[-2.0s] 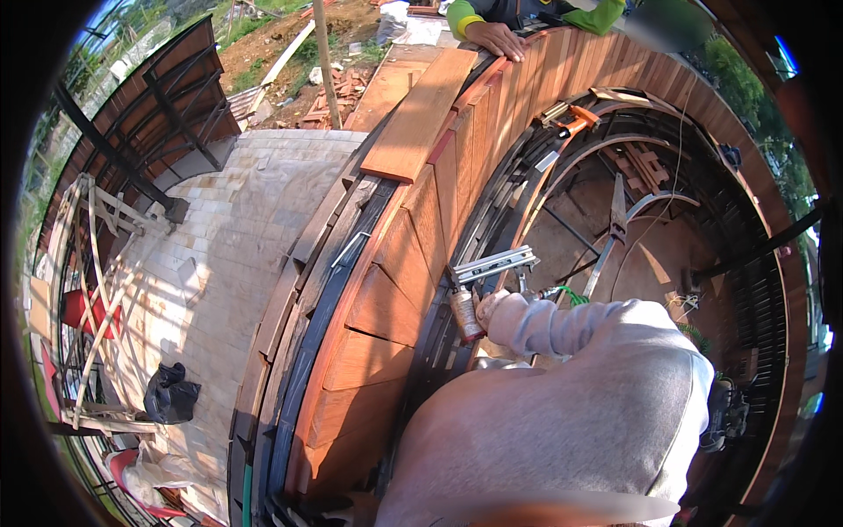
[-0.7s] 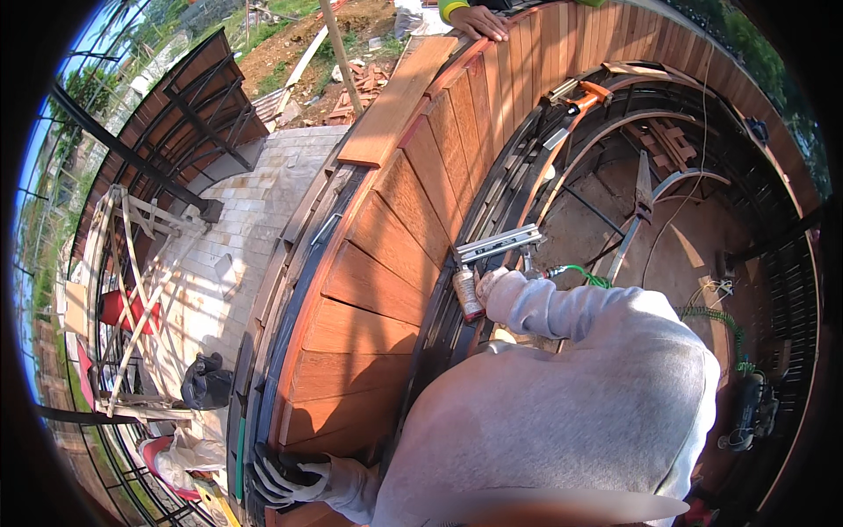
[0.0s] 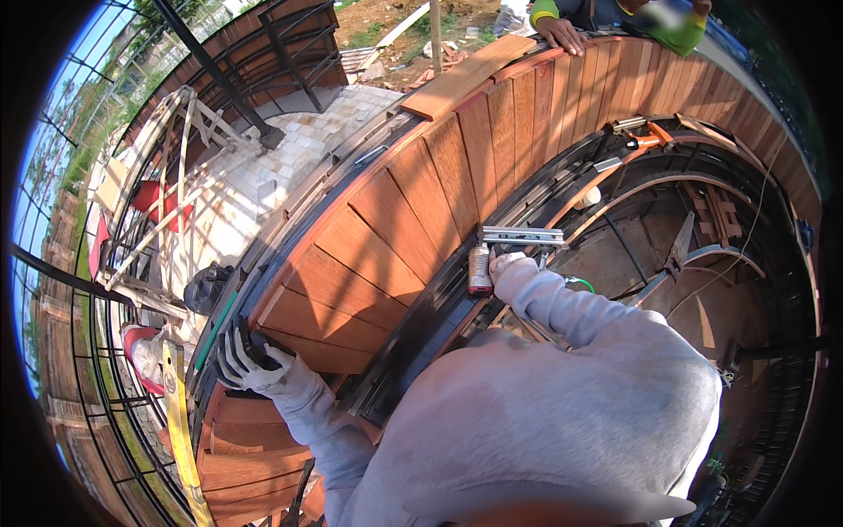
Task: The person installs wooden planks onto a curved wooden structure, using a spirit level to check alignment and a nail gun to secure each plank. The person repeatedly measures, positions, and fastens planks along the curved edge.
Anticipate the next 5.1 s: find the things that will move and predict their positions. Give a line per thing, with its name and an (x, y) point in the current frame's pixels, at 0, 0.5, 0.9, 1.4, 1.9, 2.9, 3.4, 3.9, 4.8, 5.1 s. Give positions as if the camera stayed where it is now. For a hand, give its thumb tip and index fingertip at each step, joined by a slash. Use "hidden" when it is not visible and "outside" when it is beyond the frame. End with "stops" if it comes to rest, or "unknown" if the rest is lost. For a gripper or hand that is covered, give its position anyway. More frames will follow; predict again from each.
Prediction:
left hand: (251, 335)/(236, 320) (246, 337)/(234, 322) (240, 337)/(225, 322) (243, 338)/(225, 324) (245, 333)/(232, 320) (257, 321)/(233, 314) (259, 318)/(234, 315) (265, 310)/(240, 308) (291, 273)/(275, 261) (303, 262)/(289, 251)
right hand: (498, 279)/(496, 263) (501, 298)/(492, 251) (493, 294)/(488, 253) (492, 289)/(488, 253) (490, 287)/(488, 247) (494, 279)/(492, 238) (495, 275)/(490, 236) (498, 273)/(492, 232) (493, 292)/(493, 283) (492, 293)/(491, 285)

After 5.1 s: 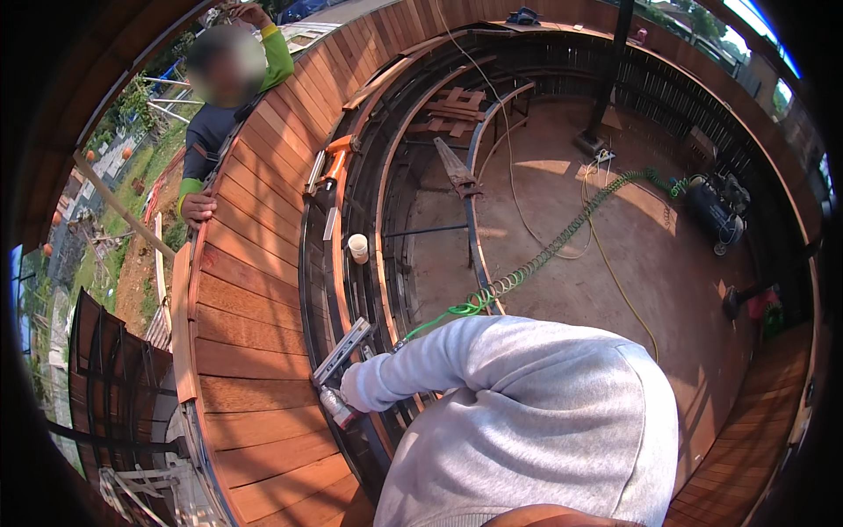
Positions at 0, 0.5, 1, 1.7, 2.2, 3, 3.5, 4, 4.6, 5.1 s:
right hand: (371, 406)/(367, 400) (372, 405)/(365, 399) (380, 400)/(370, 396) (379, 398)/(368, 394) (379, 391)/(361, 384) (370, 389)/(362, 382) (372, 387)/(356, 378) (369, 389)/(364, 383) (373, 386)/(350, 373) (371, 384)/(348, 370)

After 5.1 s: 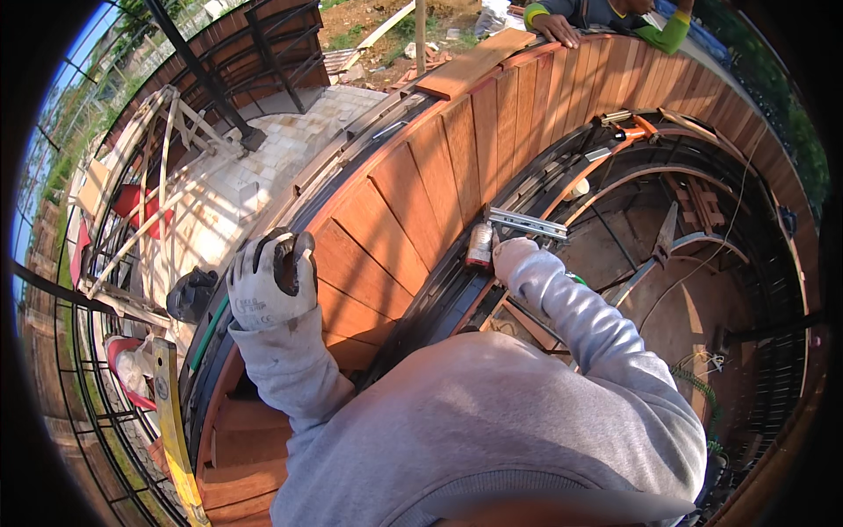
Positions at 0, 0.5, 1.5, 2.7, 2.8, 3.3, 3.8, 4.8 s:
left hand: (298, 256)/(281, 233) (299, 253)/(281, 235) (287, 251)/(267, 232) (293, 230)/(272, 228) (314, 244)/(293, 238) (456, 355)/(429, 342) stops
right hand: (505, 267)/(501, 239) (506, 270)/(502, 253) (503, 270)/(492, 241) (506, 265)/(495, 218) (505, 265)/(495, 216) (499, 268)/(487, 215) (499, 265)/(485, 214) (492, 243)/(485, 202)

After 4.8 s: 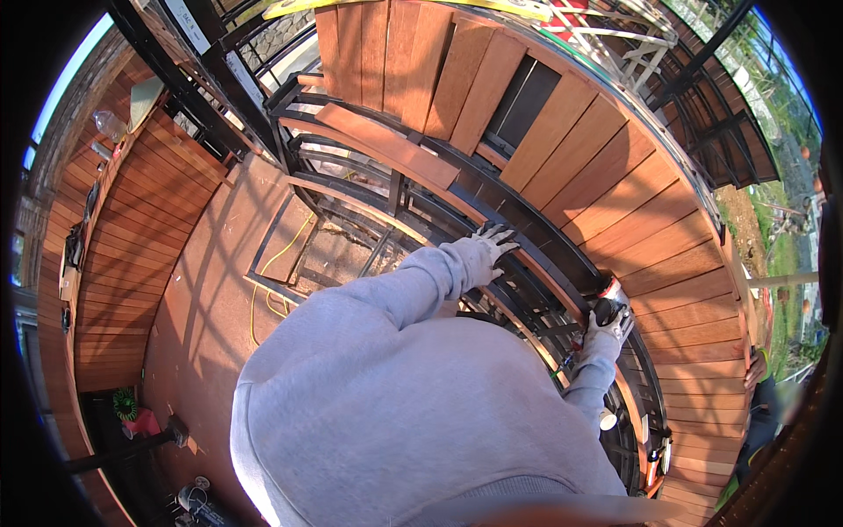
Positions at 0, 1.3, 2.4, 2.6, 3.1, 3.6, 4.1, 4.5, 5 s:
yellow spirit level: (408, 3) (408, 3) outside outside outside outside (164, 56) (193, 62) (195, 70)
left hand: (499, 271)/(515, 245) (347, 225)/(340, 218) outside outside outside outside (181, 55)/(172, 52) (208, 75)/(198, 69) (210, 85)/(199, 80)
right hand: (593, 313)/(625, 309) (523, 270)/(545, 246) (527, 278)/(552, 262) (529, 278)/(553, 261) (531, 279)/(554, 264) (533, 278)/(554, 260) stops

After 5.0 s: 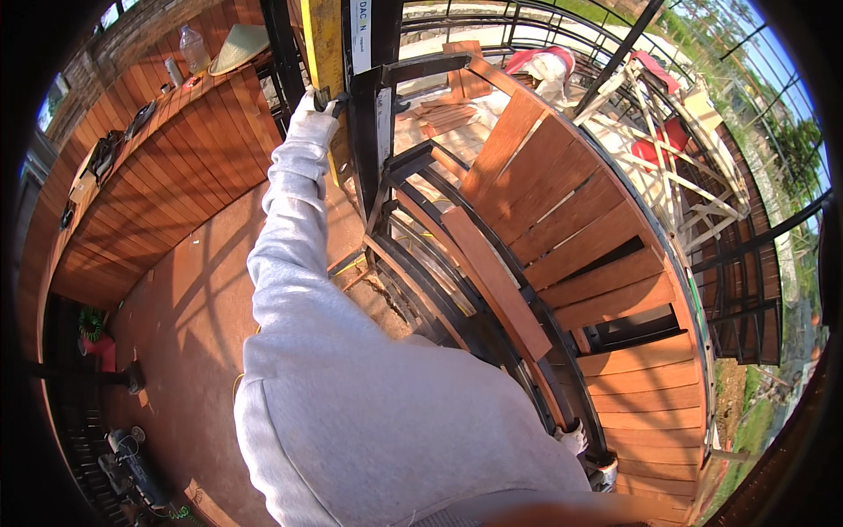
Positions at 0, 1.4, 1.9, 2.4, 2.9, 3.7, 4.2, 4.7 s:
yellow spirit level: (325, 72) (324, 121) (325, 85) (330, 113) (335, 179) (362, 158) (367, 106) (403, 67)
left hand: (336, 103)/(324, 87) (322, 94)/(314, 80) (329, 60)/(309, 47) (345, 118)/(328, 106) (341, 210)/(336, 194) (362, 180)/(356, 162) (375, 99)/(361, 83) (418, 60)/(387, 36)

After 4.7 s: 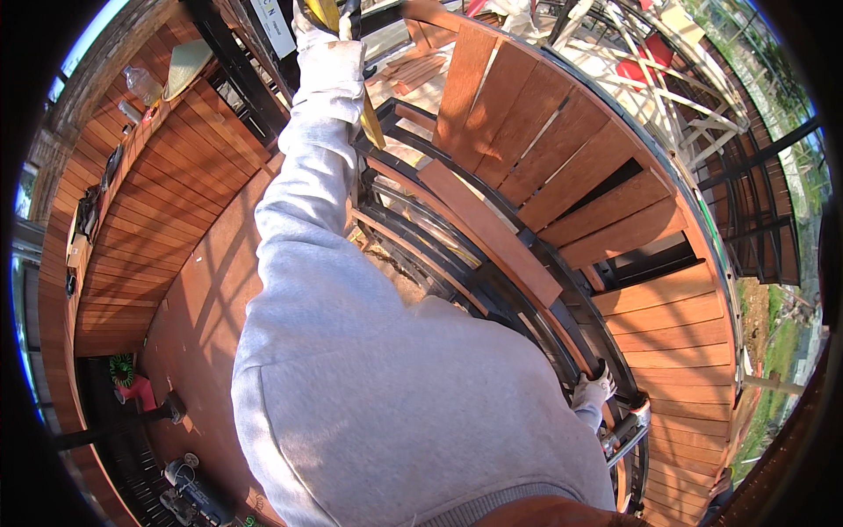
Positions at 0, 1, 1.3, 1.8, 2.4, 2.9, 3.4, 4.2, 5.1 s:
yellow spirit level: (336, 33) (325, 34) (343, 33) (345, 45) (348, 49) (322, 238) (375, 285) (392, 276) (350, 245)
left hand: (349, 21)/(309, 9) (358, 64)/(310, 43) (358, 72)/(325, 38) (351, 75)/(327, 50) (350, 70)/(332, 46) (300, 277)/(294, 265) (365, 308)/(366, 302) (383, 301)/(377, 287) (349, 262)/(330, 246)
right hand: (582, 375)/(603, 360) (581, 375)/(604, 361) (582, 374)/(603, 360) (582, 375)/(604, 361) (584, 376)/(604, 360) (591, 378)/(612, 367) (601, 380)/(615, 372) (600, 384)/(621, 379) (592, 387)/(617, 382)

